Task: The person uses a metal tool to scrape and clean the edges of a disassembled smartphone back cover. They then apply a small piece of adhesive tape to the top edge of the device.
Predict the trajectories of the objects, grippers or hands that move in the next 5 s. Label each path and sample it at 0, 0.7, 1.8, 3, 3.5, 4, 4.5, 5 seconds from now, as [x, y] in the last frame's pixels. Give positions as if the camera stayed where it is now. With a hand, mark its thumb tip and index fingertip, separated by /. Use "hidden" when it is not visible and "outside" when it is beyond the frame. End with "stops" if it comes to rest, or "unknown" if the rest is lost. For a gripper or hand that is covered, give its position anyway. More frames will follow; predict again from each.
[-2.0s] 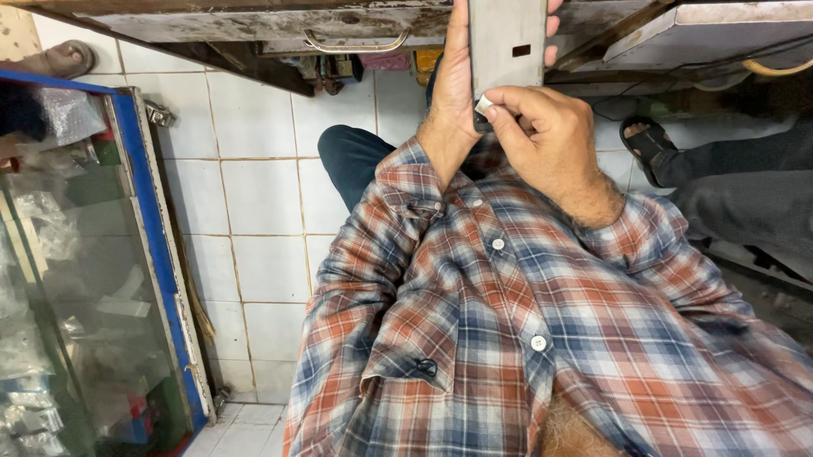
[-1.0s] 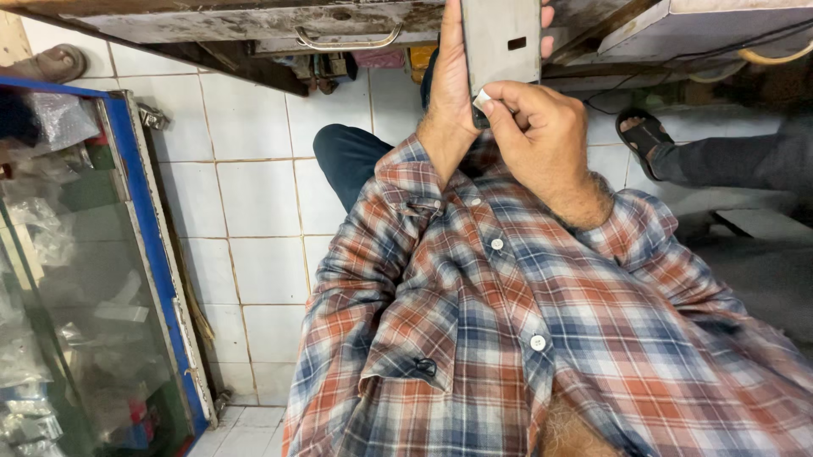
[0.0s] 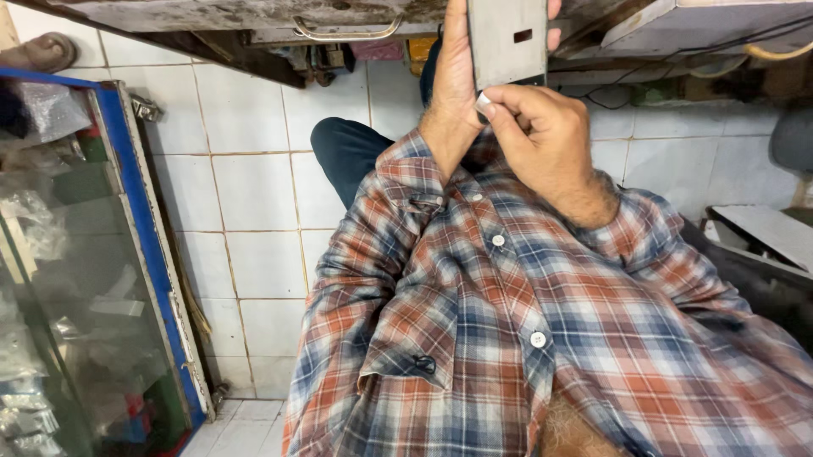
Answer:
grey smartphone frame: [508, 30] [506, 33] [505, 32] [508, 34] [506, 34] [508, 35] [491, 46] [450, 43]
small metal blade: [484, 102] [486, 101] [484, 101] [485, 101] [485, 108] [524, 95] [567, 80] hidden
left hand: outside outside outside outside outside outside [424, 2]/outside [371, 70]/[440, 10]
right hand: [488, 109]/[487, 96] [493, 105]/[494, 88] [494, 107]/[494, 90] [491, 102]/[491, 87] [489, 118]/[486, 103] [494, 128]/[487, 118] [577, 91]/[560, 98] [502, 116]/[495, 119]

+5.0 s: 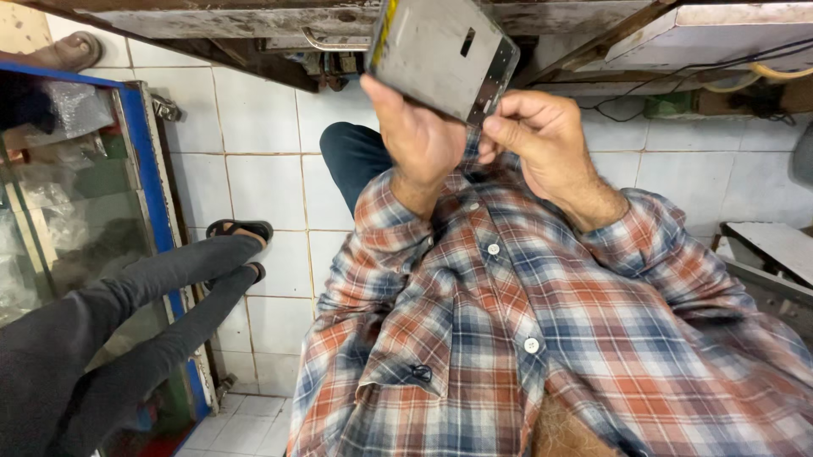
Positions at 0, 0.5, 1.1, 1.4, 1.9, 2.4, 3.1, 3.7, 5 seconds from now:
grey smartphone frame: [440, 53] [494, 118] [524, 89] [531, 55] [538, 56] [546, 53] outside outside outside
left hand: [362, 80]/[430, 21] [440, 63]/[522, 72] [480, 12]/[569, 38] [454, 4]/outside [465, 10]/outside [479, 13]/outside [551, 13]/outside [500, 4]/outside [510, 1]/outside
right hand: [492, 124]/[486, 126] [563, 37]/[573, 19] outside outside outside outside outside outside outside

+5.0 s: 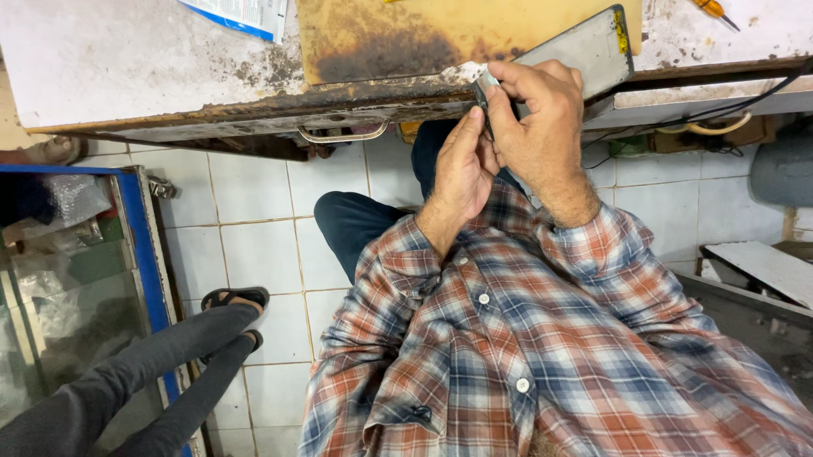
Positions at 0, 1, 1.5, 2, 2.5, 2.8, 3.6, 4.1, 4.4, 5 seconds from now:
grey smartphone frame: [559, 69] [557, 72] [555, 88] [556, 96] stops
small metal blade: [488, 83] [484, 83] [488, 80] [492, 77] [496, 76] [499, 75] stops
right hand: [491, 87]/[492, 66] [492, 88]/[490, 68] [490, 82]/[495, 72] [497, 77]/[500, 64] [503, 76]/[505, 68] [504, 74]/[507, 65] stops

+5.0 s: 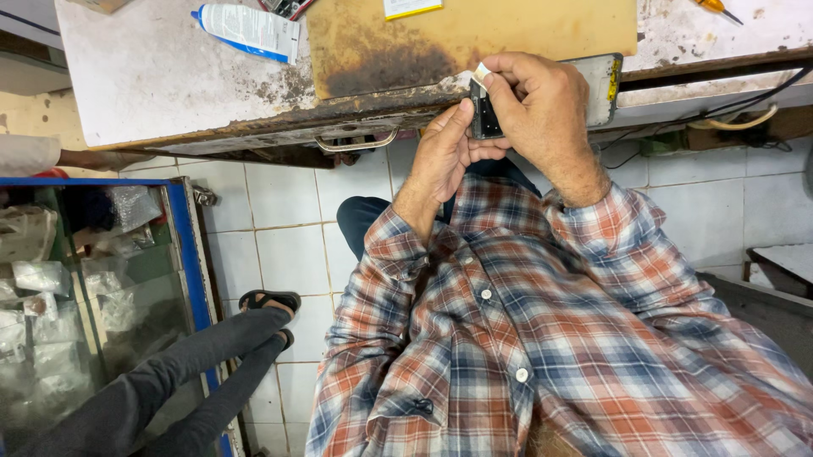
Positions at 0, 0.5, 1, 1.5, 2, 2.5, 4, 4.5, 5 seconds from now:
grey smartphone frame: [546, 95] [546, 97] [547, 96] [546, 99] [547, 98] [547, 95] [544, 94] [469, 148] [453, 177]
small metal blade: [481, 72] [481, 75] [483, 74] [480, 81] [479, 93] [479, 97] [472, 112] [434, 138] [414, 163]
left hand: [464, 101]/[494, 108] [464, 102]/[493, 108] [464, 102]/[495, 108] [463, 101]/[494, 110] [462, 101]/[493, 107] [466, 112]/[492, 103] [466, 116]/[490, 100] [412, 140]/[449, 121] [398, 155]/[447, 124]
right hand: [488, 75]/[489, 62] [491, 75]/[491, 63] [491, 75]/[491, 65] [484, 80]/[487, 70] [482, 93]/[485, 82] [483, 96]/[486, 84] [478, 114]/[478, 106] [438, 139]/[438, 127] [419, 165]/[420, 159]

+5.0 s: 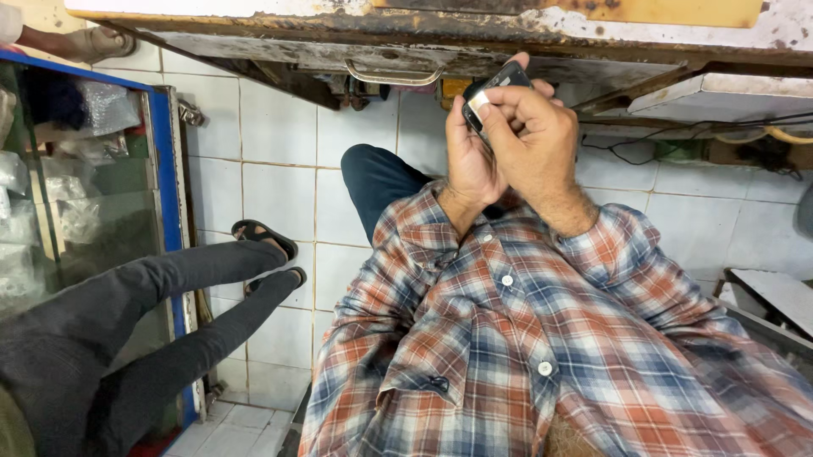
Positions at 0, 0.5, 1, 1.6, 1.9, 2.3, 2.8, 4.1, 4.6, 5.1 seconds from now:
grey smartphone frame: [511, 129] [512, 128] [471, 220] [504, 136] [507, 139] [504, 147] [503, 166] stops
small metal blade: [479, 103] [482, 101] [442, 203] [478, 114] [481, 117] [479, 127] [481, 141] [479, 141] [479, 132] [476, 135]
left hand: [456, 93]/[519, 68] [457, 93]/[521, 70] [417, 192]/[468, 170] [447, 83]/[522, 76] [448, 81]/[525, 74] [445, 90]/[520, 86] [456, 115]/[521, 115] [455, 111]/[521, 105] stops
right hand: [484, 106]/[487, 99] [489, 103]/[490, 95] [445, 208]/[445, 196] [485, 117]/[488, 106] [488, 118]/[490, 105] [483, 130]/[486, 121] [483, 150]/[487, 138] [483, 143]/[485, 134] [486, 133]/[487, 126] [484, 138]/[484, 126]

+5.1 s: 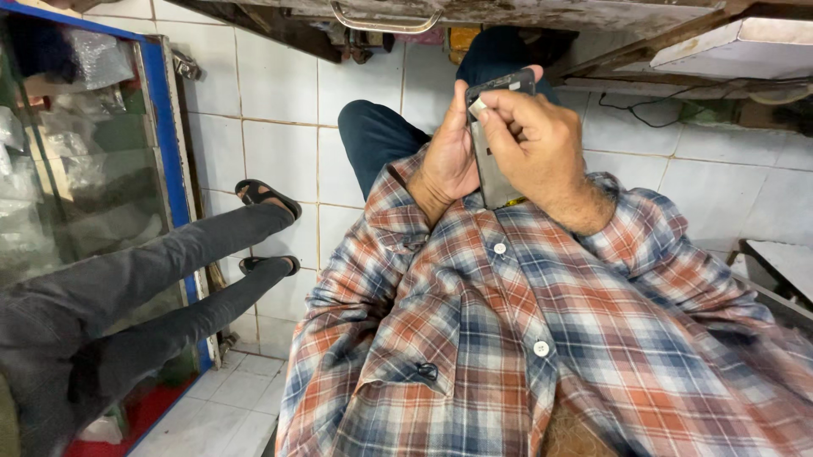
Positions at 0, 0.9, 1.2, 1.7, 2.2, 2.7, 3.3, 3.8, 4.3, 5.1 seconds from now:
grey smartphone frame: [507, 141] [507, 132] [505, 126] [492, 100] outside outside outside outside outside [418, 53]
small metal blade: [478, 108] [484, 133] [481, 138] [473, 125] outside outside outside outside outside outside
left hand: [454, 77]/[528, 73] [451, 76]/[530, 68] [444, 68]/[523, 56] [426, 46]/[512, 28] outside outside outside outside outside [342, 78]/outside
right hand: [487, 111]/[487, 98] [489, 136]/[490, 124] [488, 139]/[487, 125] [482, 133]/[481, 119] [500, 1]/outside outside outside outside outside [411, 114]/[421, 101]

